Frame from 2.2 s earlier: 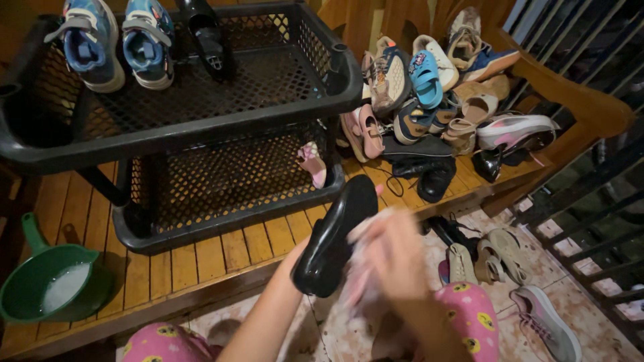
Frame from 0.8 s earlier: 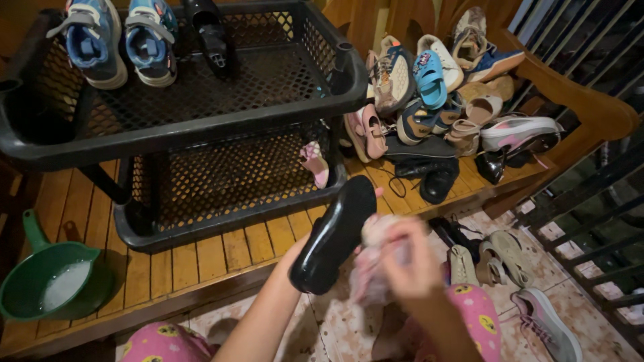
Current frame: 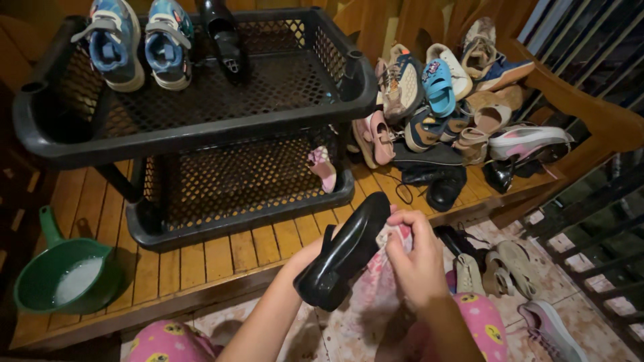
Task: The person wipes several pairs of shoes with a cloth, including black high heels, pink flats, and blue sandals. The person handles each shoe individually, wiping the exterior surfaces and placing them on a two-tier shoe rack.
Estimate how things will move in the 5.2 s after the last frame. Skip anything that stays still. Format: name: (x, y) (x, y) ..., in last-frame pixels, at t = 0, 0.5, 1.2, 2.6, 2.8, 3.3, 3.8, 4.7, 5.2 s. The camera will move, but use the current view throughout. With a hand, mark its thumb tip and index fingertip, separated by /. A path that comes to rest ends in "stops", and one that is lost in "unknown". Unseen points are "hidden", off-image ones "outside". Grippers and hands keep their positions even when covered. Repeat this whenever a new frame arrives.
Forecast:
black patent strap shoe: (343, 251) (339, 199) (342, 175) (331, 226) (319, 232) (311, 245) (315, 240) (313, 243) (312, 229)
pink and white patterned cloth: (377, 277) (372, 300) (334, 280) (333, 294) (331, 296) (323, 323) (322, 304) (319, 308) (323, 321)
left hand: (364, 232)/(374, 233) (318, 187)/(307, 158) (315, 199)/(308, 168) (306, 240)/(314, 218) (306, 232)/(299, 225) (311, 236)/(298, 196) (311, 228)/(299, 190) (317, 224)/(310, 185) (321, 215)/(314, 185)
right hand: (394, 236)/(397, 225) (369, 247)/(362, 234) (335, 213)/(331, 206) (359, 227)/(364, 214) (346, 230)/(345, 215) (339, 236)/(330, 218) (337, 243)/(326, 216) (332, 247)/(323, 217) (329, 243)/(323, 214)

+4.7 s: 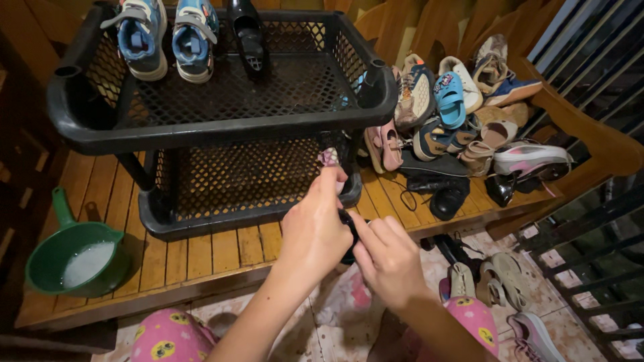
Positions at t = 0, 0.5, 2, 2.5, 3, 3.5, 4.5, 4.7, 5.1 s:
black patent strap shoe: (348, 233) (346, 220) outside outside (217, 5) (217, 5) outside (218, 33) (218, 33)
black patent strap shoe: (248, 37) (248, 37) (248, 37) (248, 37) (291, 30) (249, 2) (244, 5) (245, 2) (260, 7)
pink and white patterned cloth: (344, 297) (347, 309) (310, 196) (322, 202) (321, 169) (320, 134) (315, 132) stops
left hand: (344, 217)/(341, 178) (347, 209)/(343, 179) (220, 26)/(204, 19) (230, 28)/(224, 27) (275, 44)/(268, 41) (241, 31)/(243, 37) (230, 7)/(223, 3) outside outside
right hand: (358, 240)/(353, 210) (355, 236)/(352, 207) (292, 190)/(288, 179) (319, 196)/(313, 193) (332, 221)/(321, 215) (306, 20)/(309, 6) (256, 43)/(268, 35) (247, 42)/(266, 43) (266, 22)/(274, 30)

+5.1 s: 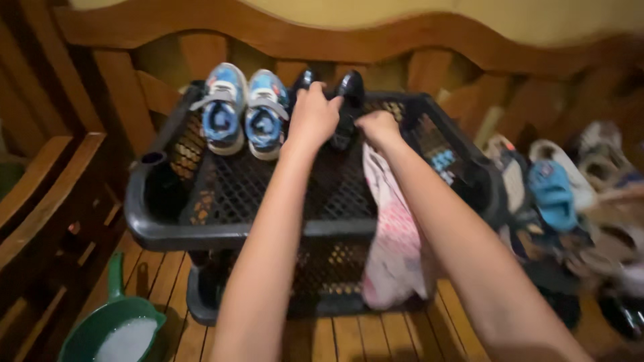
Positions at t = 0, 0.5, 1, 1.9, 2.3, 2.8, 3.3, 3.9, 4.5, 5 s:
black patent strap shoe: (347, 106) (371, 148) stops
pink and white patterned cloth: (392, 236) (484, 330) outside outside outside outside outside outside outside outside
pink slip-on sneaker with cream sole: (402, 263) (402, 263) (402, 263) (403, 263) (417, 273) outside outside outside outside outside
left hand: (339, 100)/(320, 85) (470, 314)/(473, 308) (510, 285)/(501, 288) (401, 250)/(399, 248) (416, 258)/(408, 254) outside outside outside outside outside
right hand: (353, 122)/(359, 128) outside/(530, 304) outside outside (497, 356)/(475, 345) outside outside outside outside outside

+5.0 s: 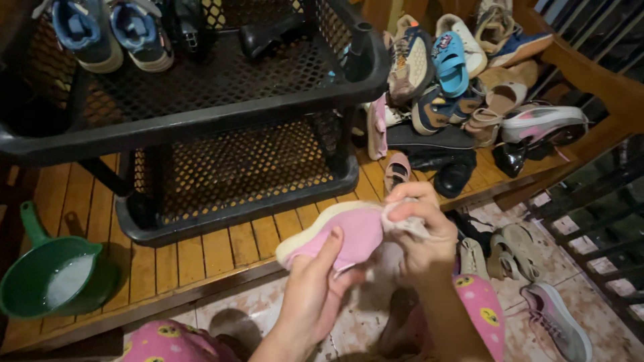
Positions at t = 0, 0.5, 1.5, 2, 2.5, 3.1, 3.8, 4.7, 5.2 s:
pink and white patterned cloth: (394, 241) (373, 253) (376, 239) (367, 260) (367, 244) (357, 273) (358, 284) (355, 200) (357, 267)
pink slip-on sneaker with cream sole: (334, 236) (306, 240) (308, 245) (320, 237) (337, 236) (323, 228) (352, 186) (339, 220) (351, 231)
left hand: (330, 231)/(352, 223) (335, 234)/(346, 233) (330, 231)/(345, 226) (327, 231)/(339, 225) (336, 241)/(334, 234) (317, 236)/(326, 226) (337, 243)/(309, 196) (336, 212)/(348, 204) (341, 219)/(355, 206)
right hand: (385, 224)/(392, 214) (373, 207)/(372, 204) (368, 204)/(362, 203) (362, 215)/(363, 210) (358, 235)/(365, 226) (351, 238)/(364, 228) (367, 229)/(365, 219) (352, 202)/(358, 173) (372, 236)/(360, 231)

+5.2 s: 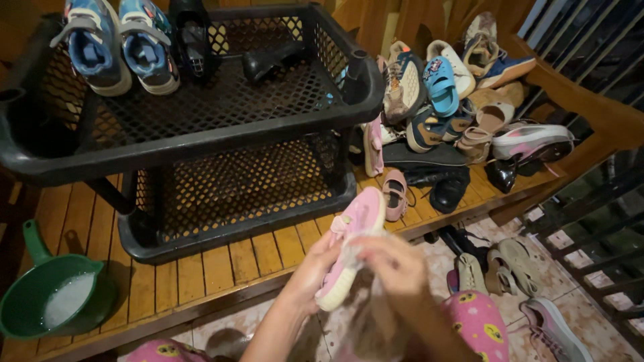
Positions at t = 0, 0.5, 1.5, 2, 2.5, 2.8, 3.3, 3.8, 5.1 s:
pink and white patterned cloth: (357, 282) (383, 241) (385, 227) (369, 290) (345, 306) (382, 278) (370, 262) (350, 272) (354, 224)
pink slip-on sneaker with cream sole: (350, 246) (345, 260) (343, 240) (355, 241) (339, 205) (329, 211) (321, 205) (336, 213) (353, 263)
left hand: (341, 235)/(354, 222) (337, 250)/(351, 235) (333, 228)/(347, 214) (344, 227)/(353, 207) (332, 202)/(347, 190) (332, 206)/(346, 192) (314, 183)/(340, 193) (317, 200)/(334, 204) (344, 230)/(362, 228)
right hand: (371, 251)/(359, 246) (377, 219)/(375, 208) (372, 261)/(358, 254) (380, 259)/(372, 245) (364, 297)/(352, 277) (385, 274)/(388, 249) (368, 265)/(367, 252) (351, 282)/(351, 260) (346, 214)/(352, 210)

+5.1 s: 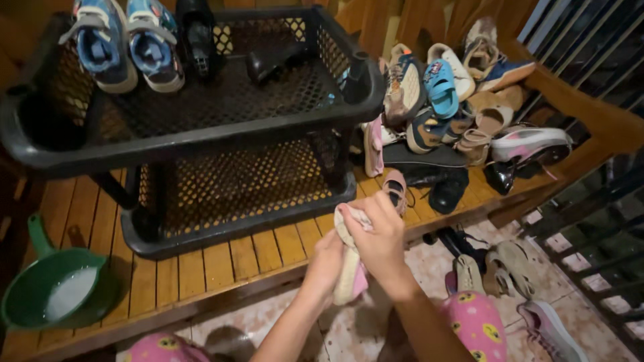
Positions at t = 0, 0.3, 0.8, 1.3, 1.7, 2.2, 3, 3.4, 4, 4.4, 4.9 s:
black patent strap shoe: (276, 62) (276, 62) (276, 62) (276, 62) (276, 62) (276, 62) (276, 62) (276, 62) (276, 62) (277, 59) (222, 13)
pink and white patterned cloth: (352, 221) (346, 271) (362, 212) (346, 298) (378, 220) (366, 234) (327, 330) (360, 277) (367, 232) (330, 99) (328, 102)
pink slip-on sneaker with cream sole: (350, 261) (354, 239) (338, 262) (336, 251) (344, 267) (338, 255) (309, 221) (334, 237) (377, 116) outside (264, 9)
left hand: (342, 229)/(359, 227) (340, 229)/(355, 235) (323, 224)/(360, 243) (321, 221)/(353, 233) (327, 228)/(364, 244) (320, 221)/(354, 238) (276, 199)/(324, 189) (303, 215)/(347, 207) (298, 96)/(292, 80) (255, 66)/(250, 71) (226, 42)/(209, 36)
right hand: (344, 212)/(350, 208) (333, 266)/(327, 261) (360, 223)/(361, 210) (345, 241)/(345, 231) (372, 217)/(373, 210) (361, 235)/(360, 223) (340, 313)/(328, 296) (358, 267)/(360, 254) (356, 177)/(349, 172) (299, 23)/(302, 24) (279, 46)/(279, 51)

